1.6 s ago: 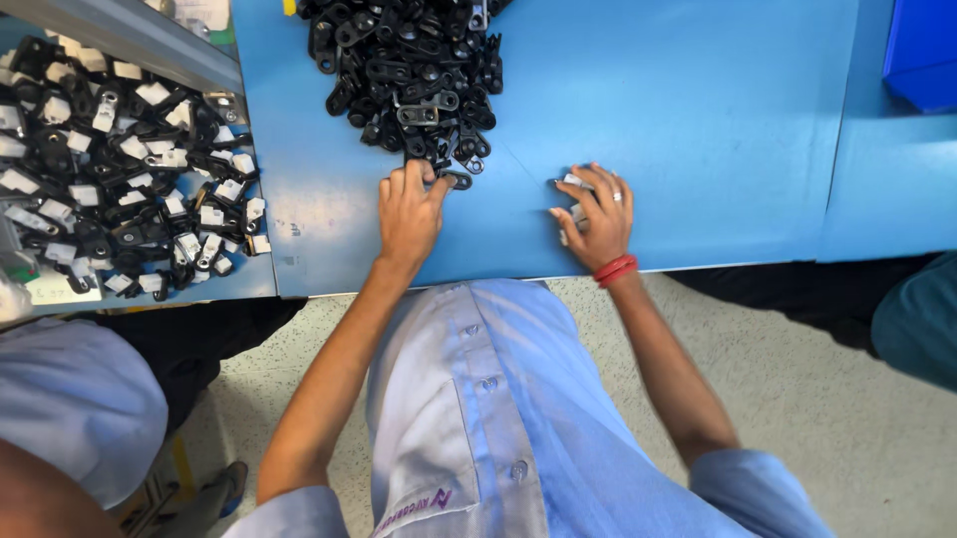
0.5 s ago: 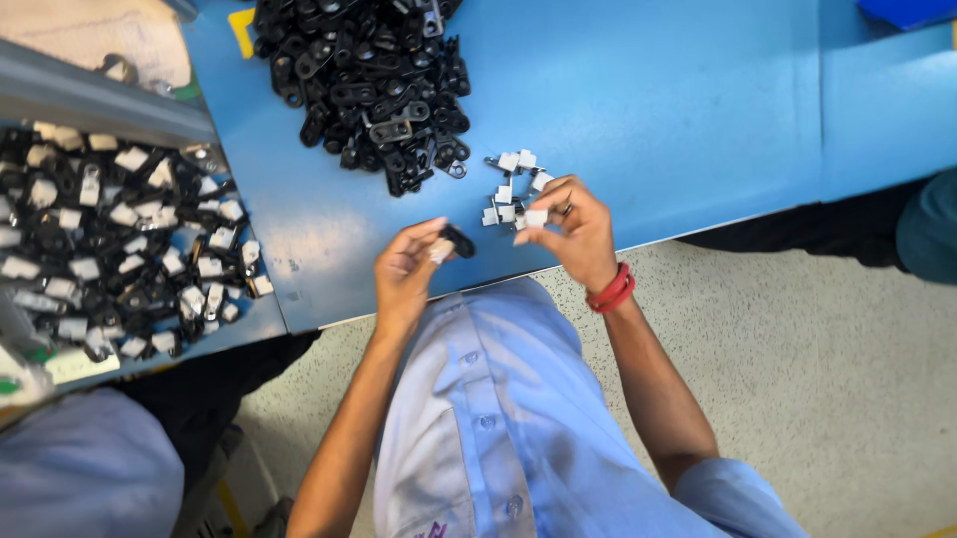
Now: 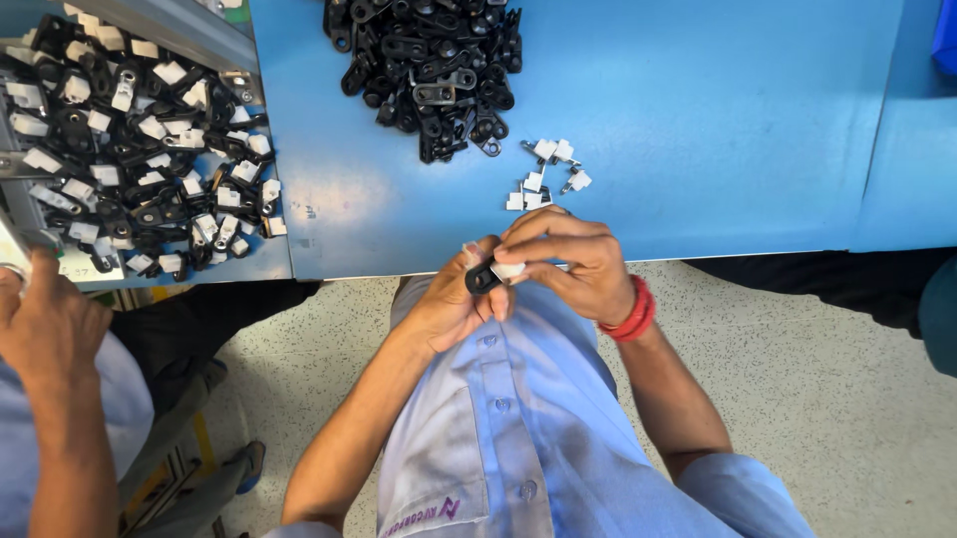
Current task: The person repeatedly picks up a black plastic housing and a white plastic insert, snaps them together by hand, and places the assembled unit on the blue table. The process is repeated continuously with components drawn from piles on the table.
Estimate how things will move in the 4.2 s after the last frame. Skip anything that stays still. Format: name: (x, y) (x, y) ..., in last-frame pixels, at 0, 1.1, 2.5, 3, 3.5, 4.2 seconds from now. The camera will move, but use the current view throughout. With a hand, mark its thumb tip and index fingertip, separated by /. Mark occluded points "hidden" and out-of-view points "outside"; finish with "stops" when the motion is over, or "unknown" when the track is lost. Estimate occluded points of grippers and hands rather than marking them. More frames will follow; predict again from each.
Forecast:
black plastic housing: (481, 278) (522, 240) (509, 257) (511, 258) (505, 229) hidden
white plastic insert: (508, 271) (531, 247) (516, 281) (518, 283) (517, 250) hidden
white plastic insert: (579, 179) (579, 179) (579, 179) (579, 179) (579, 179) (608, 173)
left hand: (467, 246)/(495, 265) (492, 254)/(500, 243) (491, 259)/(501, 242) (493, 270)/(503, 250) (478, 245)/(485, 206) (376, 180)/(373, 133)
right hand: (519, 268)/(508, 252) (514, 258)/(547, 245) (494, 310)/(524, 263) (494, 317)/(527, 267) (493, 265)/(518, 231) (587, 177)/(611, 166)

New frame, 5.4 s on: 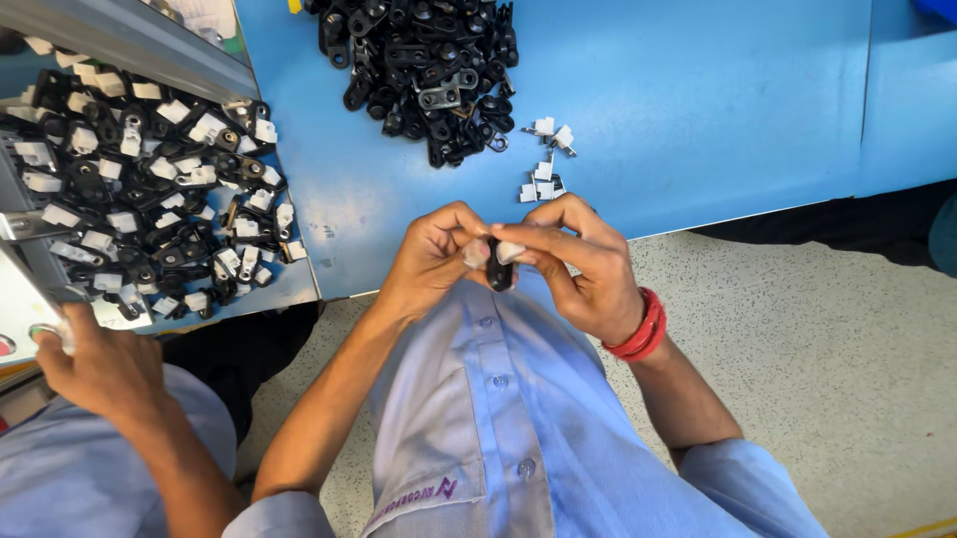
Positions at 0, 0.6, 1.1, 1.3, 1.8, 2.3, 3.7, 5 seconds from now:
black plastic housing: (498, 266) (498, 228) (502, 241) (489, 238) (487, 262) (506, 260) hidden hidden
white plastic insert: (510, 251) (500, 251) (512, 244) (501, 251) (496, 288) (504, 296) hidden hidden
white plastic insert: (564, 136) (564, 136) (564, 136) (564, 136) (564, 136) (564, 136) (566, 136) (520, 265)
left hand: (485, 242)/(484, 241) (484, 250)/(490, 224) (470, 251)/(483, 237) (471, 244)/(479, 238) (478, 259)/(482, 252) (494, 257)/(499, 250) (276, 170)/(266, 124) (485, 247)/(492, 259)
right hand: (530, 247)/(504, 223) (499, 264)/(514, 228) (501, 254)/(536, 229) (496, 252)/(510, 232) (487, 309)/(506, 268) (486, 315)/(519, 274) (564, 138)/(578, 126) (528, 260)/(520, 251)

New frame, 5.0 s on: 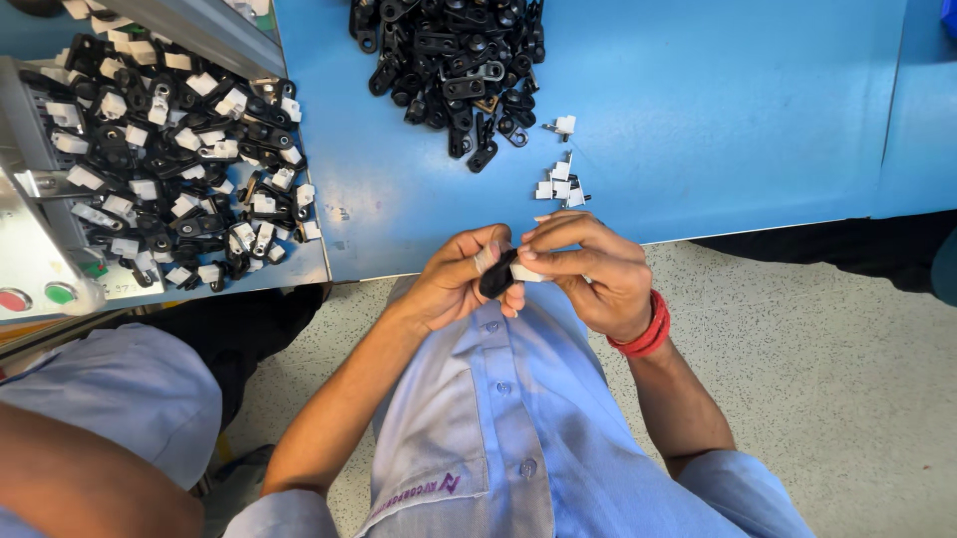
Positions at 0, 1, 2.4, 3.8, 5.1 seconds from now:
black plastic housing: (498, 275) (506, 233) (480, 241) (483, 260) hidden
white plastic insert: (528, 269) (515, 244) (508, 244) (499, 278) hidden
white plastic insert: (574, 196) (574, 196) (574, 196) (574, 196) (562, 214)
left hand: (492, 247)/(499, 260) (499, 235)/(503, 238) (468, 230)/(488, 237) (469, 258)/(489, 239) (414, 196)/(396, 183)
right hand: (536, 265)/(528, 255) (505, 262)/(540, 235) (504, 239)/(535, 224) (496, 300)/(514, 253) (551, 220)/(570, 199)

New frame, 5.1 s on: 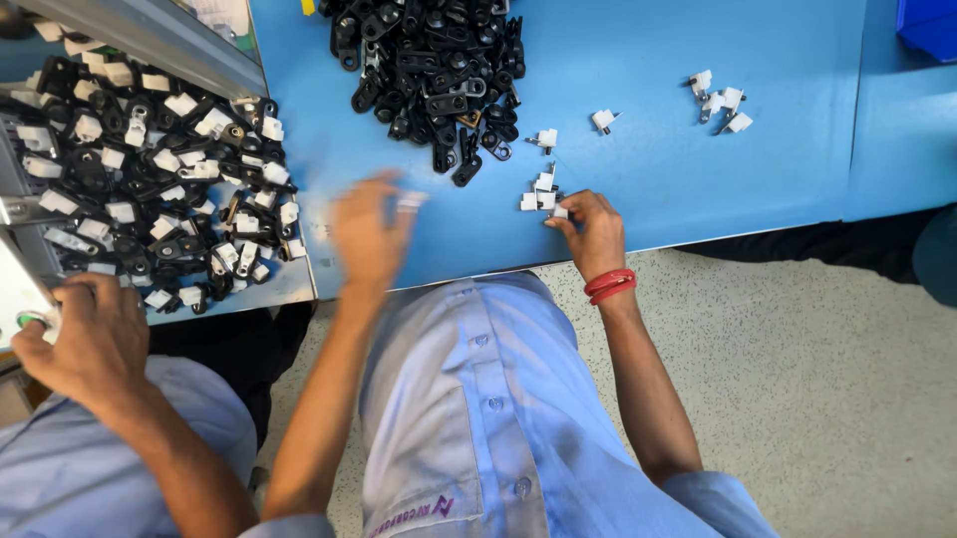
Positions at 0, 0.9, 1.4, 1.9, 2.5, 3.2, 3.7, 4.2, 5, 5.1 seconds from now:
black plastic housing: hidden (471, 229) (486, 282) (491, 240) (505, 242) (513, 248) (527, 255) (516, 230) (315, 183) (286, 177)
white plastic insert: (559, 214) (491, 227) (502, 272) (504, 253) (518, 249) (529, 270) (531, 284) (524, 253) (312, 190) (281, 181)
left hand: (412, 200)/(394, 188) (474, 255)/(476, 217) (477, 269)/(487, 265) (482, 259)/(488, 227) (484, 257)/(494, 256) (505, 238)/(508, 236) (505, 276)/(522, 241) (496, 247)/(507, 208) (385, 189)/(360, 152) (435, 191)/(441, 162)
right hand: (548, 220)/(566, 199) (486, 240)/(494, 216) (516, 272)/(508, 251) (500, 275)/(521, 233) (502, 269)/(549, 237) (503, 297)/(532, 249) (503, 316)/(541, 261) (502, 274)/(527, 226) (522, 226)/(516, 200) (514, 221)/(508, 202)

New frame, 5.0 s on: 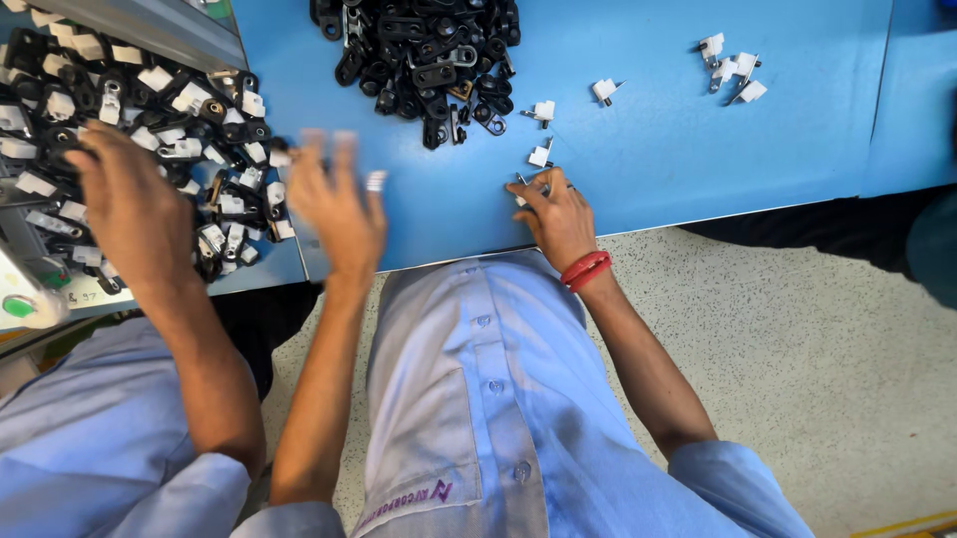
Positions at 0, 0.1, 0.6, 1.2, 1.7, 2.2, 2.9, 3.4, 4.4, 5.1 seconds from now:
black plastic housing: (288, 172) (257, 165) stops
white plastic insert: (284, 179) (251, 170) stops
black plastic housing: hidden hidden (478, 212) (497, 286) (504, 257) (500, 236) (511, 248) (490, 264) (476, 227) hidden
white plastic insert: (520, 199) (513, 200) (519, 222) (515, 272) (498, 243) (501, 260) (529, 276) (492, 299) (477, 228) hidden
left hand: (378, 177)/(350, 139) (428, 179)/(433, 149) (478, 193)/(472, 178) (477, 256)/(514, 264) (478, 256)/(469, 243) (481, 255)/(497, 234) (483, 247)/(495, 245) (483, 256)/(480, 248) (456, 250)/(459, 204) (393, 168)/(373, 144)
right hand: (519, 215)/(512, 187) (511, 209)/(503, 189) (506, 237)/(525, 209) (527, 278)/(522, 258) (508, 246)/(503, 225) (496, 280)/(508, 239) (505, 266)/(530, 258) (485, 312)/(500, 268) (485, 242)/(471, 202) (519, 204)/(524, 182)

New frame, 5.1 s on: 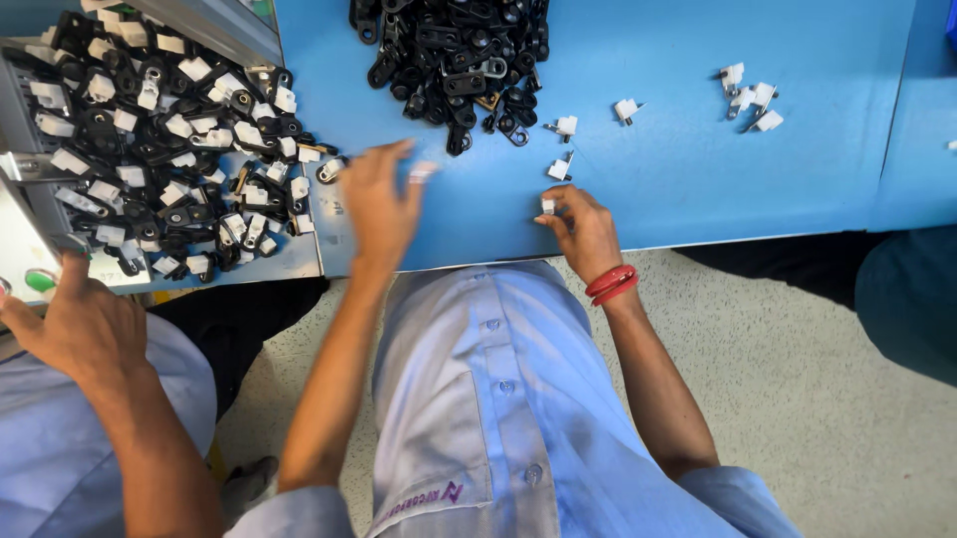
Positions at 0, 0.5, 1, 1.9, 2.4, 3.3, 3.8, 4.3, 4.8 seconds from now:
black plastic housing: hidden (473, 206) (518, 254) (521, 232) (560, 208) (536, 227) (545, 246) (553, 231) (524, 216)
white plastic insert: (549, 206) (489, 208) (550, 229) (531, 251) (570, 220) (557, 231) (551, 265) (559, 249) (556, 227)
left hand: (422, 172)/(406, 147) (475, 227)/(462, 196) (501, 233)/(502, 220) (505, 259)/(507, 216) (525, 297)/(535, 292) (513, 241)/(513, 233) (506, 244)/(520, 233) (511, 248)/(528, 233) (503, 210)/(513, 205)
right hand: (542, 217)/(549, 196) (508, 211)/(498, 188) (537, 241)/(535, 215) (528, 265)/(539, 222) (563, 222)/(598, 210) (543, 248)/(577, 233) (525, 295)/(555, 248) (523, 283)/(565, 234) (520, 255)/(544, 218)

